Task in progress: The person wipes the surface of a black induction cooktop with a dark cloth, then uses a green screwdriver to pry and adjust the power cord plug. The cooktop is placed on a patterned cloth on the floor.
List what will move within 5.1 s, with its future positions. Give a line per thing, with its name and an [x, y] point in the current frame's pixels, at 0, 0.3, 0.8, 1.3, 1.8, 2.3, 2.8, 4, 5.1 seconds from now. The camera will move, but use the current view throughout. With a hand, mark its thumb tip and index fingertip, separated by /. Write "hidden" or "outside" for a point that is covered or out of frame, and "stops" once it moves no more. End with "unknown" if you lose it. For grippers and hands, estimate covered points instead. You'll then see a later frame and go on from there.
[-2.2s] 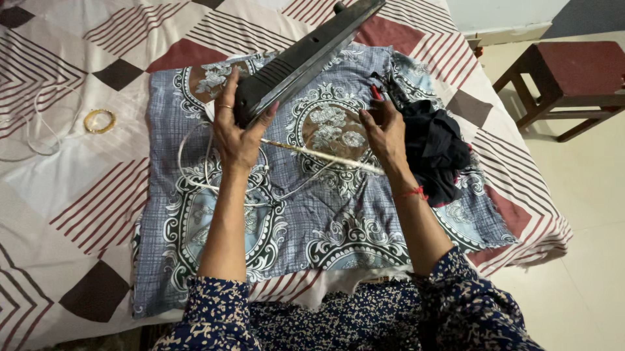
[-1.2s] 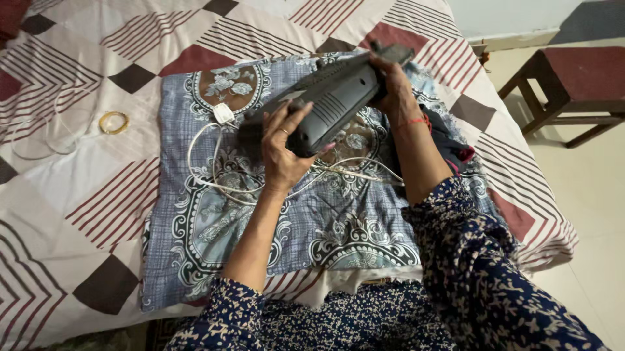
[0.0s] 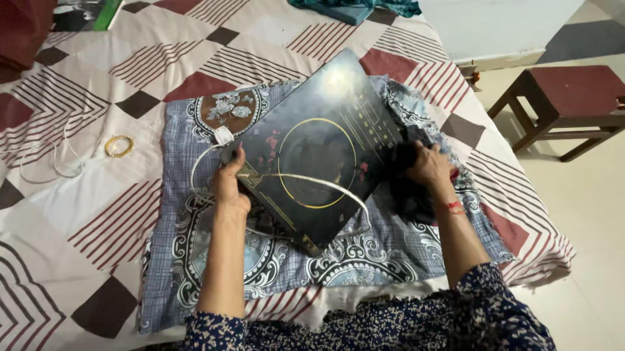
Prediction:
black induction cooktop: [316, 154] [317, 151] [318, 154] [321, 150] [326, 153] [328, 154] [333, 147] [331, 146] [324, 154]
dark wiping cloth: [414, 180] [405, 173] [356, 121] [308, 178] [351, 193] [355, 121] [298, 171] [300, 169] [375, 177]
left hand: [241, 149]/[240, 142] [248, 153]/[245, 145] [260, 156]/[250, 142] [212, 147]/[260, 148] [241, 153]/[245, 146] [233, 153]/[238, 145] [226, 159]/[249, 150] [231, 163]/[255, 147] [274, 180]/[259, 156]
right hand: [402, 170]/[418, 139] [424, 142]/[427, 136] [396, 97]/[401, 79] [271, 211]/[272, 177] [356, 226]/[338, 216] [367, 156]/[373, 114] [261, 202]/[240, 177] [276, 177]/[270, 143] [397, 143]/[411, 142]

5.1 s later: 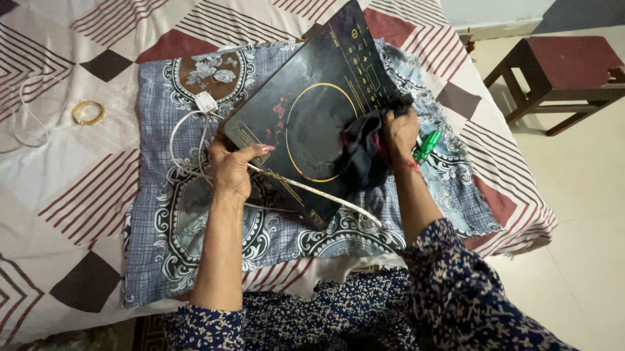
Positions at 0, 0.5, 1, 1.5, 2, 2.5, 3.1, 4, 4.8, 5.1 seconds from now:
black induction cooktop: [316, 121] [321, 120] [316, 123] [315, 127] [317, 122] [320, 125] [330, 120] [317, 121] stops
dark wiping cloth: [369, 146] [333, 174] [367, 153] [367, 60] [314, 119] [294, 189] [262, 149] [383, 80] [313, 161] [248, 152]
left hand: [263, 148]/[246, 121] [268, 146]/[249, 120] [270, 149]/[251, 122] [269, 150]/[246, 122] [271, 138]/[251, 115] [220, 129]/[244, 121] [203, 134]/[249, 116] [270, 152]/[251, 123] [260, 139]/[247, 126] [214, 140]/[235, 128]
right hand: [392, 112]/[406, 111] [307, 192]/[352, 161] [374, 157]/[381, 124] [374, 57]/[393, 30] [304, 127]/[323, 99] [300, 215]/[302, 179] [271, 170]/[278, 118] [396, 67]/[388, 62] [302, 189]/[331, 150] [256, 181]/[243, 125]

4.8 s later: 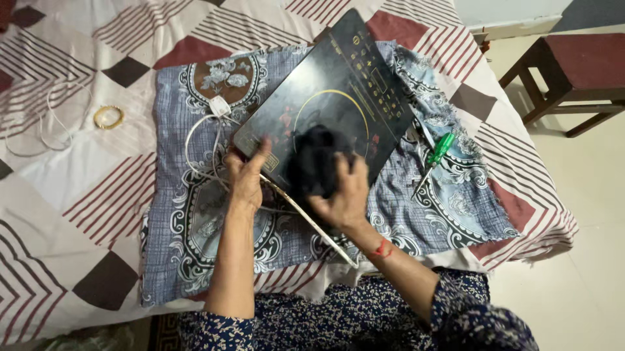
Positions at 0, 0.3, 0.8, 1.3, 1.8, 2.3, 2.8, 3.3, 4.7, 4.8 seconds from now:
black induction cooktop: [327, 123] [326, 127] [321, 130] [319, 136] [322, 134] [307, 101] [284, 97] [195, 54] [329, 151] [327, 151]
dark wiping cloth: [320, 164] [256, 157] [363, 130] [385, 158] [471, 74] [479, 113] [389, 183] [340, 140] [387, 204] [387, 204]
left hand: [268, 143]/[256, 131] [224, 146]/[244, 133] [272, 152]/[253, 134] [235, 170]/[249, 149] [305, 194]/[293, 172] [277, 82]/[259, 84] [236, 95]/[231, 90] [127, 118]/[130, 99] [259, 177]/[225, 164] [260, 170]/[231, 146]
right hand: [310, 192]/[338, 153] [264, 185]/[251, 131] [371, 132]/[386, 98] [399, 144]/[405, 121] [477, 67]/[501, 50] [529, 88]/[524, 82] [399, 148]/[403, 151] [353, 78]/[364, 47] [430, 154]/[451, 162] [430, 155]/[449, 161]

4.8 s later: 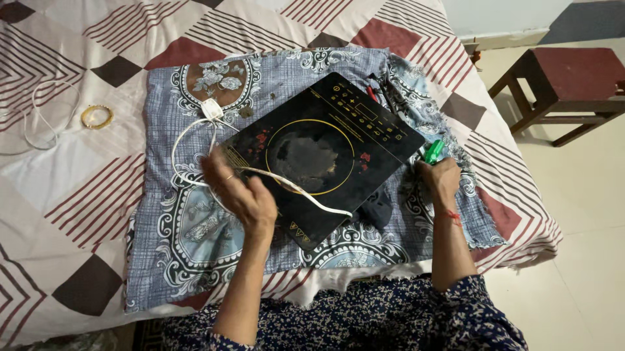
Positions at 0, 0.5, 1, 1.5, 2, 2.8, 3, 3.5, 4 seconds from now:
green-handled screwdriver: [432, 156] [422, 172] [378, 181] [387, 185] [362, 206] [356, 196] [360, 200] [355, 191] [356, 195]
left hand: [251, 172]/[222, 146] [323, 186]/[293, 158] [348, 187]/[301, 140] stops
right hand: [420, 163]/[439, 169] [406, 167]/[406, 156] [378, 178]/[367, 168] [387, 189]/[386, 178] [367, 200]/[366, 196] [366, 200]/[366, 198] [364, 197]/[363, 191] stops

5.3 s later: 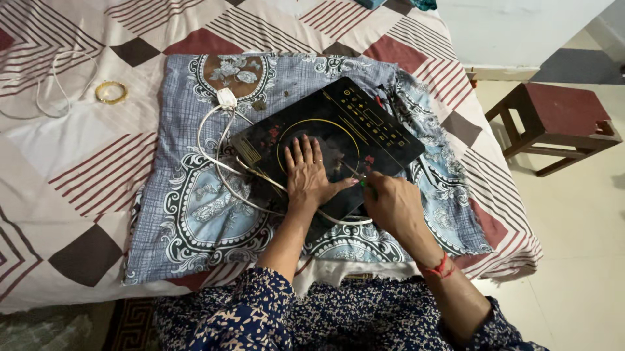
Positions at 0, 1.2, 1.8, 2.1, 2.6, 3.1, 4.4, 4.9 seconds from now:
right hand: [368, 191]/[368, 189] [366, 195]/[368, 192] [362, 188]/[362, 185] [365, 200]/[367, 199] [362, 196]/[364, 196] [362, 202]/[364, 199] [361, 191]/[363, 191] [359, 191]/[362, 192]

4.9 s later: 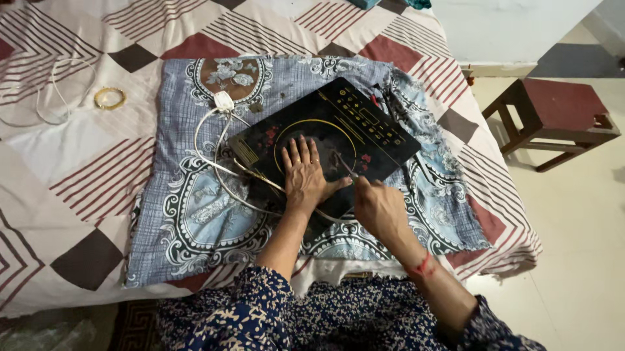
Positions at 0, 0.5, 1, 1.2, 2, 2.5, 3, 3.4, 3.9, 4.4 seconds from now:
green-handled screwdriver: [355, 178] [357, 191] [355, 185] [354, 185] [348, 178] [350, 190] [351, 187] [349, 190] [352, 195] [353, 194]
left hand: [354, 183]/[308, 137] [354, 182]/[307, 137] [353, 182]/[307, 137] [353, 183]/[307, 138] [338, 187]/[287, 136] [338, 185]/[288, 138] [336, 180]/[287, 139] [337, 180]/[289, 139] [339, 180]/[291, 142] [340, 176]/[290, 141]
right hand: [357, 189]/[360, 189] [361, 201]/[364, 200] [358, 199]/[358, 193] [357, 194]/[359, 192] [348, 187]/[353, 188] [355, 199]/[356, 195] stops

